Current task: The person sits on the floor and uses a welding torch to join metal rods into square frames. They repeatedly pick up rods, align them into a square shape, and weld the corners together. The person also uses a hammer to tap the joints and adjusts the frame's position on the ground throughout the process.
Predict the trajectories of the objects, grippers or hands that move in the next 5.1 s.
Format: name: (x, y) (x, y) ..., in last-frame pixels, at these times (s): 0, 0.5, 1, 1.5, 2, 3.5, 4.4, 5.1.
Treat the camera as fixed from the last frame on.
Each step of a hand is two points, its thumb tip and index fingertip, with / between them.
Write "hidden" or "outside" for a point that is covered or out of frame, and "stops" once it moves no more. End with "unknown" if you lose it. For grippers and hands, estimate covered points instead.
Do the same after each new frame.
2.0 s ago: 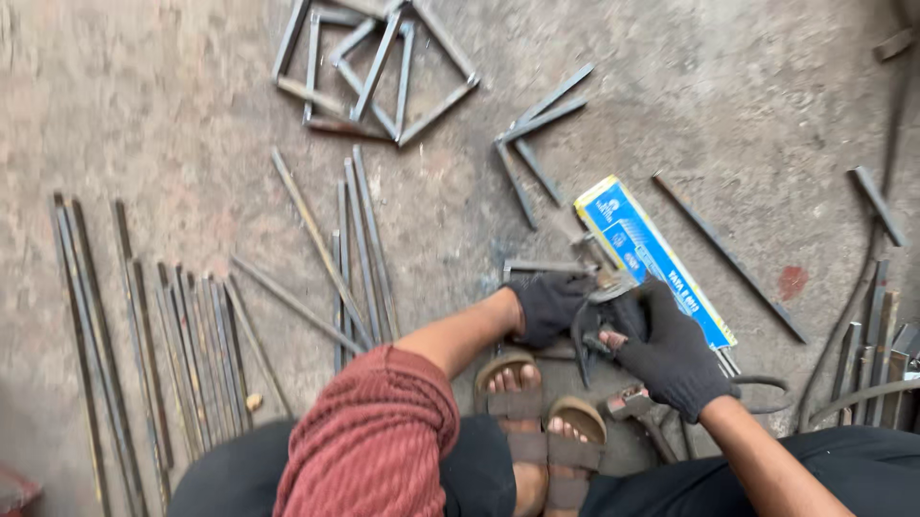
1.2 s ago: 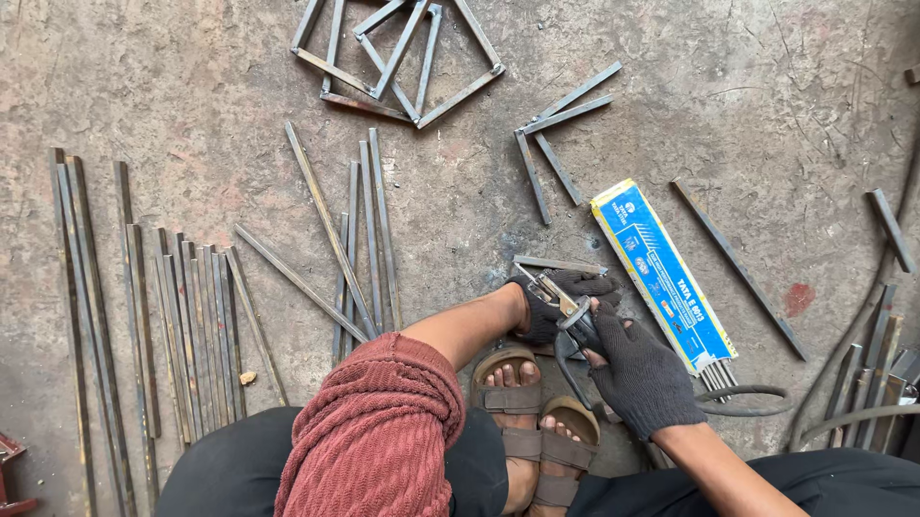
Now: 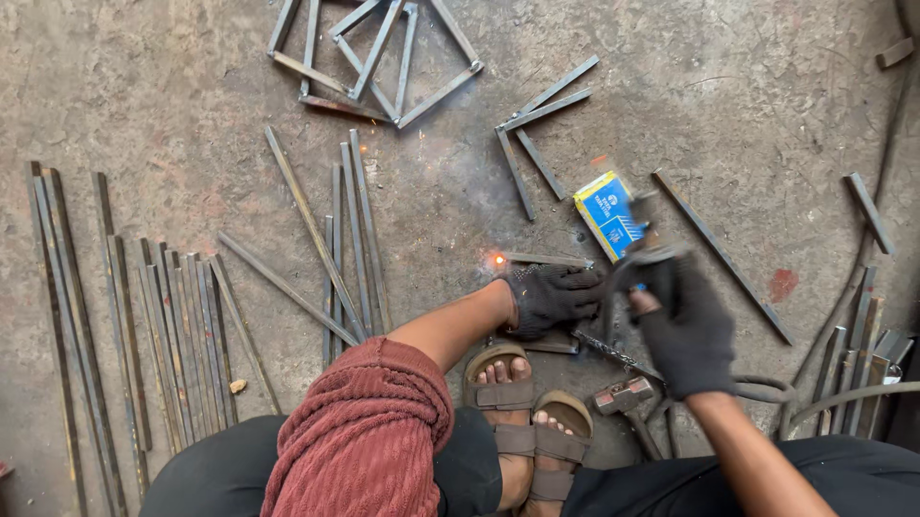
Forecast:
black welding electrode holder: (644, 256) (775, 281) (758, 325) (725, 369) stops
square metal frame: (540, 302) (547, 317) (555, 322) (555, 322) (546, 308) (524, 362) (551, 323) (580, 348)
left hand: (559, 328)/(595, 306) (565, 337)/(605, 321) (541, 212)/(545, 199) (419, 406)/(406, 368) (368, 280)/(363, 256) (433, 287)/(439, 275) (491, 303)/(490, 288) (492, 359)/(511, 339)
right hand: (637, 294)/(681, 246) (746, 315)/(809, 272) (734, 319)/(747, 282) (545, 340)/(542, 323) (530, 338)/(536, 306) (567, 384)/(574, 374) (585, 402)/(580, 366) (789, 391)/(659, 322)

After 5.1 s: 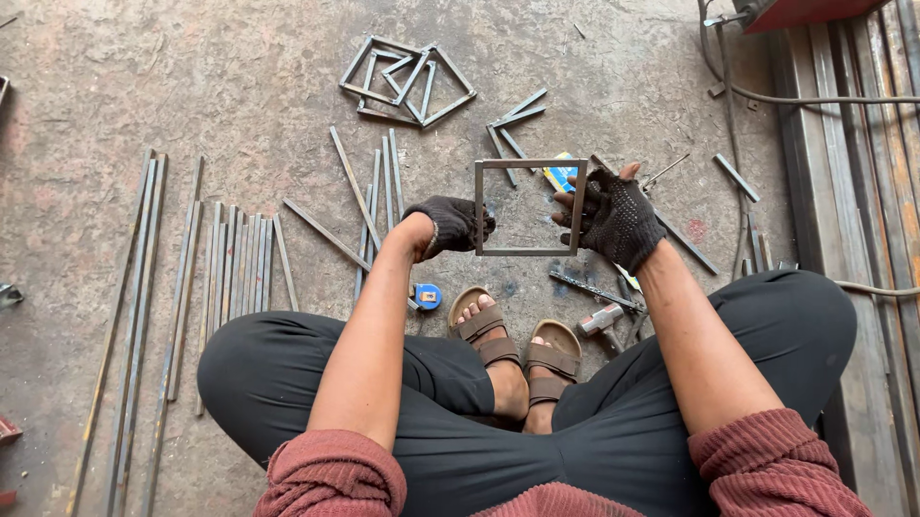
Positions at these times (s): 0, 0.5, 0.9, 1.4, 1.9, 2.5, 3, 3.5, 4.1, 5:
square metal frame: (530, 207) (535, 200) (503, 244) (534, 219) (533, 223) (526, 215) (533, 213) (499, 255) (526, 233) (494, 259)
left hand: (475, 230)/(486, 220) (483, 217)/(494, 205) (420, 256)/(427, 250) (477, 243)/(483, 240) (474, 245)/(487, 237) (463, 244)/(478, 231) (483, 233)/(492, 221) (423, 279)/(429, 277) (479, 256)/(491, 245) (442, 287)/(440, 276)
right hand: (638, 160)/(573, 181) (589, 184)/(574, 180) (543, 254)/(534, 243) (576, 204)/(566, 197) (631, 171)/(578, 190) (647, 171)/(579, 179) (573, 208)/(573, 189) (533, 257)/(529, 252) (601, 183)/(560, 204) (555, 218)/(532, 238)

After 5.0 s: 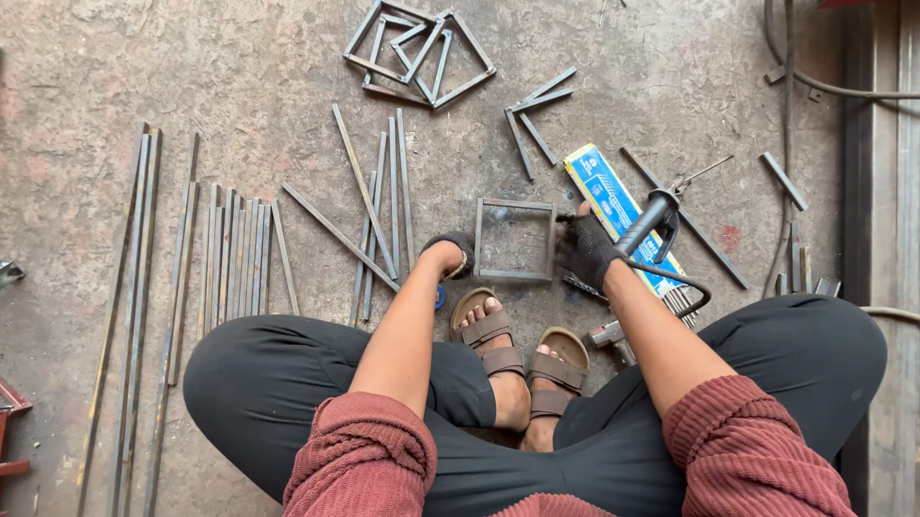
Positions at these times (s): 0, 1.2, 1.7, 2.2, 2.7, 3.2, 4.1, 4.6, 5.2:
blue and silver tape measure: (440, 296) (539, 227) (535, 223) (572, 277) (588, 299) (579, 295) (579, 297) (629, 257) (599, 168)
left hand: (458, 267)/(457, 253) (512, 213)/(522, 221) (521, 226)/(535, 246) (493, 262)/(489, 263) (470, 260)/(463, 262) (471, 258)/(465, 260) (470, 252)/(465, 257) (472, 240)/(466, 245) (473, 240)/(469, 238)
right hand: (586, 202)/(558, 221) (549, 224)/(546, 219) (541, 235)/(534, 212) (558, 284)/(565, 279) (581, 296)/(589, 295) (574, 293)/(580, 296) (574, 298)/(577, 298) (632, 256)/(621, 251) (602, 158)/(590, 161)

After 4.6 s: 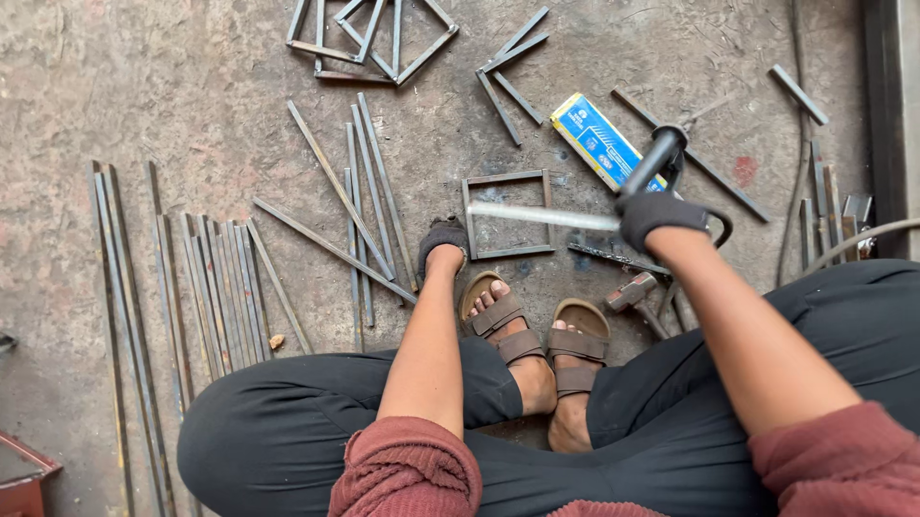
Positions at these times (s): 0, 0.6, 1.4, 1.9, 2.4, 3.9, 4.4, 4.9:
blue and silver tape measure: (628, 224) (580, 126) (565, 146) (559, 146) (565, 151) (529, 302) stops
left hand: (458, 227)/(454, 231) (459, 228)/(454, 225) (453, 225)/(449, 223) (453, 227)/(449, 227) (454, 229)/(447, 228) (473, 226)/(462, 222) (449, 209)/(450, 219) (448, 210)/(441, 215)
right hand: (631, 225)/(619, 219) (583, 120)/(571, 122) (563, 143)/(559, 139) (562, 143)/(556, 142) (568, 151)/(561, 150) (586, 254)/(589, 245) (582, 261)/(574, 245) (589, 167)/(615, 142)

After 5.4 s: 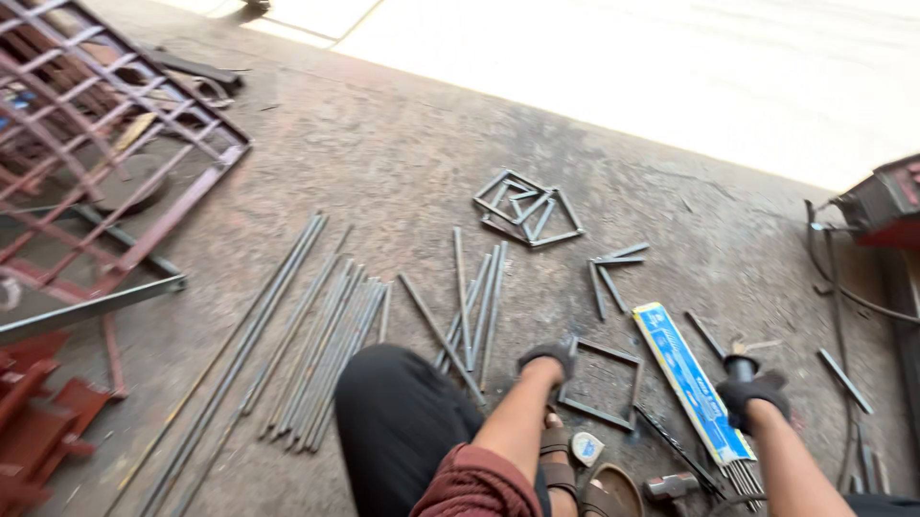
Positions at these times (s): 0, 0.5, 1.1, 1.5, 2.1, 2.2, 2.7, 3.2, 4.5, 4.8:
black welding electrode holder: (740, 372) (700, 342) (634, 372) (620, 368) (610, 367) (609, 369) (608, 369) (610, 367) (673, 389) (672, 391)
left hand: (560, 366)/(560, 360) (609, 375)/(628, 342) (593, 413)/(598, 407) (595, 422)/(600, 395) (582, 421)/(583, 402) (582, 418)/(583, 403) (577, 413)/(579, 401) (585, 412)/(586, 396) (630, 435)/(631, 411) (627, 435)/(624, 404)
right hand: (719, 388)/(775, 378) (687, 371)/(697, 355) (630, 404)/(662, 357) (618, 392)/(644, 348) (621, 393)/(638, 339) (621, 394)/(635, 339) (615, 392)/(637, 342) (618, 393)/(636, 344) (661, 403)/(713, 377) (659, 405)/(712, 381)

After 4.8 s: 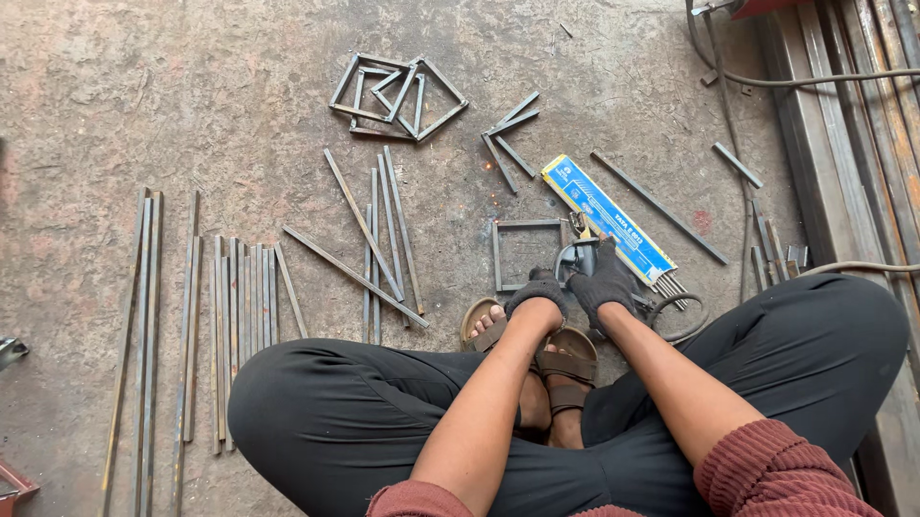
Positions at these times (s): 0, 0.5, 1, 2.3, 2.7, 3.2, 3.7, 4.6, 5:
black welding electrode holder: (585, 248) (587, 253) (585, 252) (531, 309) (529, 309) (532, 308) (602, 299) stops
left hand: (550, 318)/(541, 288) (555, 324)/(536, 285) (552, 323)/(551, 305) (519, 349)/(489, 328) (522, 357)/(489, 333) (522, 351)/(497, 334) (581, 392)/(578, 381) (589, 401)/(572, 388) (585, 402)/(571, 393)
right hand: (571, 278)/(614, 235) (577, 285)/(612, 241) (576, 281)/(614, 242) (539, 339)/(533, 279) (541, 343)/(536, 281) (544, 338)/(543, 286) (613, 341)/(621, 279) stops

